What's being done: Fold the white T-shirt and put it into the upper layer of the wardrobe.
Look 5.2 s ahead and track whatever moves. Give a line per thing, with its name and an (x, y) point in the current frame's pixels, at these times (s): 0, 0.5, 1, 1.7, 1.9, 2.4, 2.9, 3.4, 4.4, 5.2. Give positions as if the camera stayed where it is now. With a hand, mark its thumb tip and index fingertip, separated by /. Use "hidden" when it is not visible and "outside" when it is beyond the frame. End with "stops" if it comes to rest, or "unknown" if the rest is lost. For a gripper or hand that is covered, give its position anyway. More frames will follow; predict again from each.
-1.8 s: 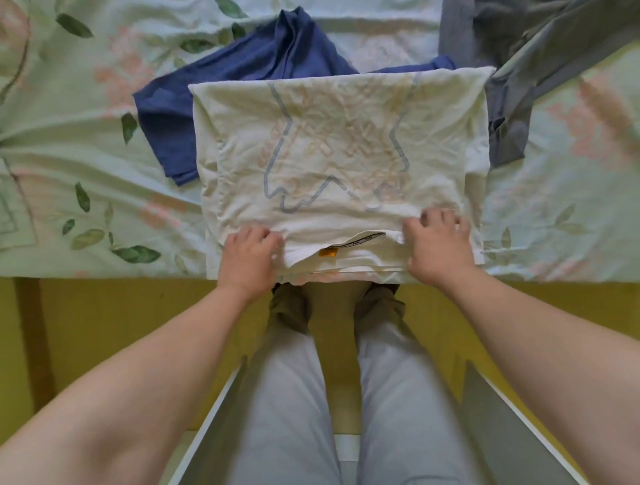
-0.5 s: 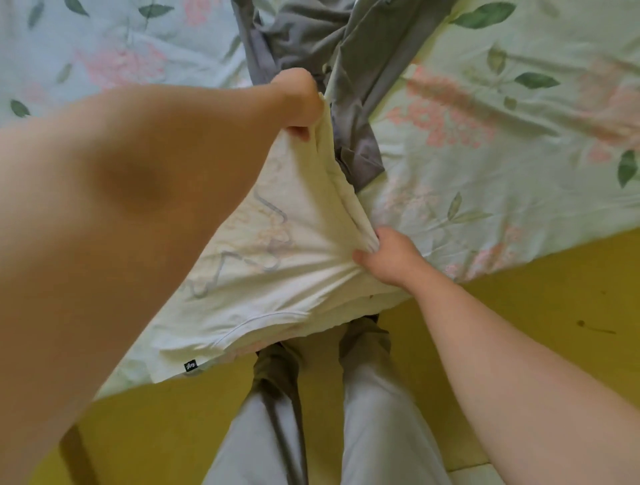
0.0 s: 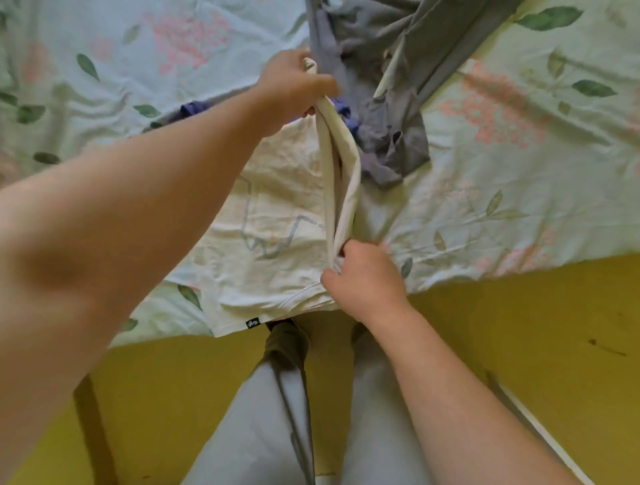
white T-shirt: (285, 215) (242, 235) (241, 239) (241, 241) (241, 242) (243, 242) (245, 238) (247, 226) (259, 229) (248, 222)
left hand: (336, 91)/(318, 90) (173, 193)/(170, 172) (177, 197)/(170, 201) (167, 187)/(171, 185) (165, 189)/(167, 186) (180, 193)/(181, 179) (170, 177)/(172, 178) (166, 173)/(166, 169) (253, 109)/(252, 114) (213, 265)/(214, 272)
right hand: (325, 269)/(336, 266) (219, 307)/(207, 288) (197, 316)/(198, 292) (254, 169)/(224, 165) (255, 166)/(220, 165) (267, 189)/(254, 176) (251, 144)/(263, 150) (257, 115)/(259, 121) (312, 284)/(318, 288) (307, 239)/(316, 244)

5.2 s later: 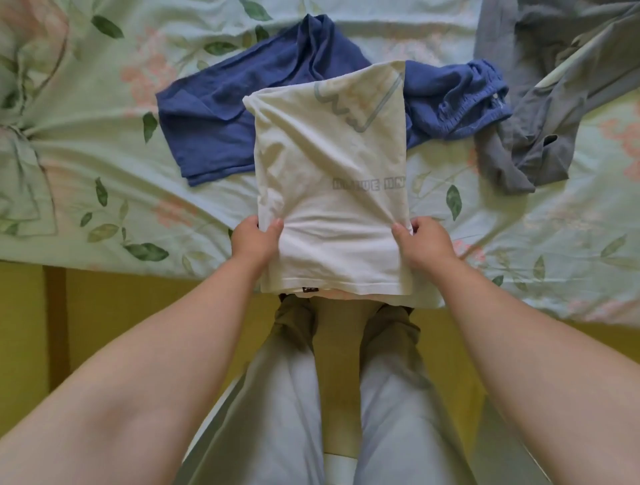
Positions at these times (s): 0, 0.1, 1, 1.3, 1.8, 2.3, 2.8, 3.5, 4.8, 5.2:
white T-shirt: (332, 182) (332, 184) (336, 185) (331, 178) (328, 238) (334, 244) (335, 248) hidden hidden hidden
left hand: (278, 218)/(273, 225) (277, 222)/(271, 229) (279, 109)/(269, 110) (262, 98)/(257, 96) (285, 276)/(271, 263) (270, 210)/(252, 210) (275, 216)/(275, 223) unknown
right hand: (395, 222)/(399, 229) (396, 224)/(401, 232) (392, 71)/(399, 73) (403, 63)/(403, 65) (402, 275)/(400, 257) (410, 198)/(417, 207) (397, 204)/(399, 236) unknown

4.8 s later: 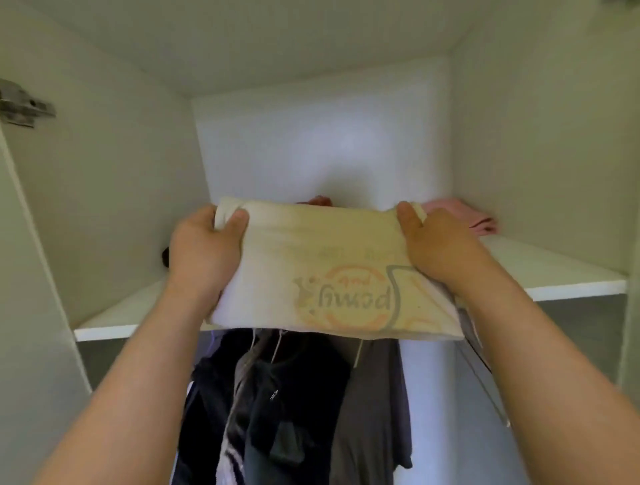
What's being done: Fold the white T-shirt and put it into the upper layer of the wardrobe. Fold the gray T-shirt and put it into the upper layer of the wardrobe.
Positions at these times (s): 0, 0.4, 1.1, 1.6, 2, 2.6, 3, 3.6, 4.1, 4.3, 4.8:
white T-shirt: (330, 268) (416, 262) (423, 265) (488, 256) (496, 248) (503, 238) (499, 261) hidden hidden hidden hidden
left hand: (240, 211)/(239, 230) (348, 226)/(331, 221) (394, 251)/(385, 256) (471, 251)/(459, 251) (481, 251)/(499, 240) (485, 236)/(484, 238) (346, 275)/(344, 282) unknown
right hand: (401, 204)/(408, 218) (471, 206)/(503, 200) (461, 248)/(467, 243) (520, 280)/(513, 273) (483, 249)/(504, 263) (480, 255)/(503, 270) (376, 272)/(389, 298) unknown

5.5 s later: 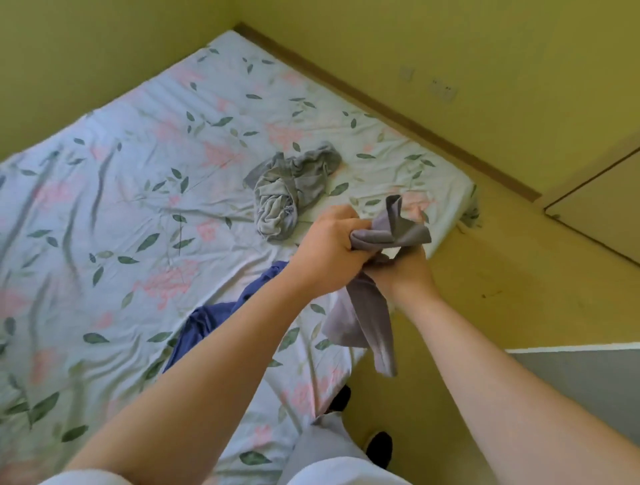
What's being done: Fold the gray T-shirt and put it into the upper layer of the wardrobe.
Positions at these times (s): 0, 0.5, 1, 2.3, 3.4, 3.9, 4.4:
gray T-shirt: (368, 290) (387, 308) (440, 241) (422, 266) (474, 267) (402, 277) (406, 81)
left hand: (364, 244)/(359, 254) (461, 196)/(481, 150) (452, 188)/(429, 190) (385, 188)/(367, 143) (298, 195)/(311, 187) (307, 133)/(306, 142) outside
right hand: (364, 263)/(377, 233) (512, 208)/(494, 194) outside outside outside (536, 177)/(554, 175) (551, 10)/outside

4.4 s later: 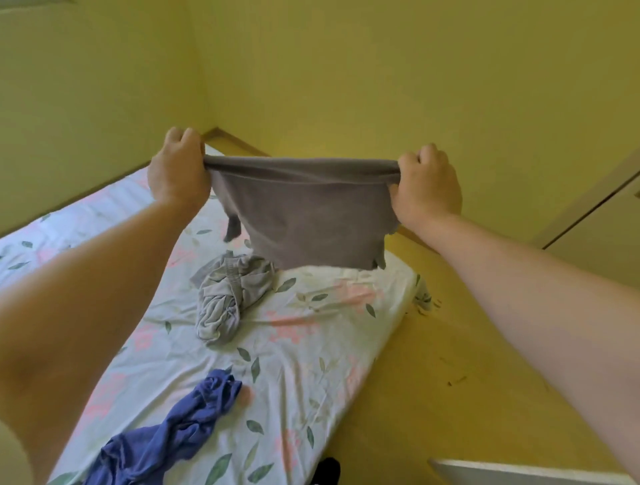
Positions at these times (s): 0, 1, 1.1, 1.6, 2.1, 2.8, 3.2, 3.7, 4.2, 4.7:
gray T-shirt: (310, 215) (299, 311) (297, 316) (285, 346) (295, 325) (323, 322) (339, 322) (308, 287) (313, 302) (293, 317)
left hand: (188, 162)/(195, 154) (229, 394)/(238, 390) (223, 405)/(233, 400) (201, 455)/(211, 448) (299, 356)/(299, 355) (356, 266)/(356, 270) (399, 279)/(397, 278) (405, 292)/(412, 292) (359, 284)/(354, 281) (319, 317)/(320, 319)
right hand: (403, 179)/(409, 172) (360, 393)/(349, 393) (360, 404)/(349, 405) (345, 466)/(335, 466) (364, 344)/(363, 345) (371, 299)/(373, 298) (392, 315)/(393, 316) (400, 328)/(401, 329) (363, 321)/(364, 318) (356, 289)/(354, 283)

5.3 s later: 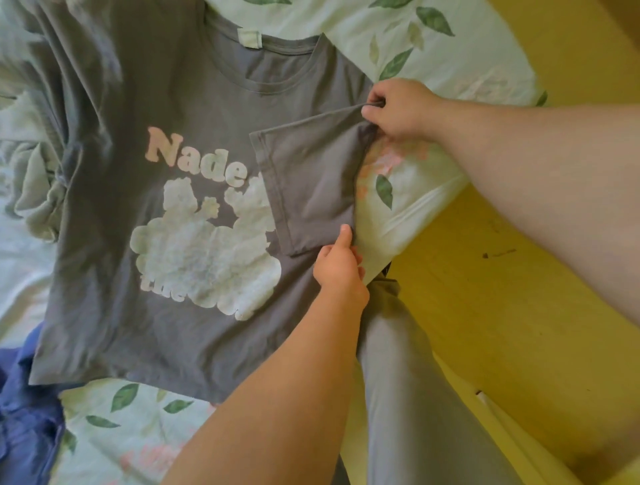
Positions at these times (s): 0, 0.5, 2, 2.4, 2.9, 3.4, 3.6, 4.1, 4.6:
gray T-shirt: (210, 215) (223, 215) (239, 219) (234, 217) (220, 224) (236, 221) (238, 221) (233, 222) (225, 221)
left hand: (350, 229)/(352, 245) (369, 236)/(375, 266) (20, 71)/(21, 74) outside (110, 160)/(76, 154) (69, 135)/(118, 168) (102, 137)/(116, 148) (139, 159)/(124, 163) (138, 169)/(107, 180)
right hand: (365, 108)/(371, 111) (386, 106)/(392, 90) (109, 13)/outside outside (103, 22)/(122, 37) (123, 23)/(164, 32) outside/(152, 1) (185, 102)/(190, 72) (245, 131)/(242, 125)

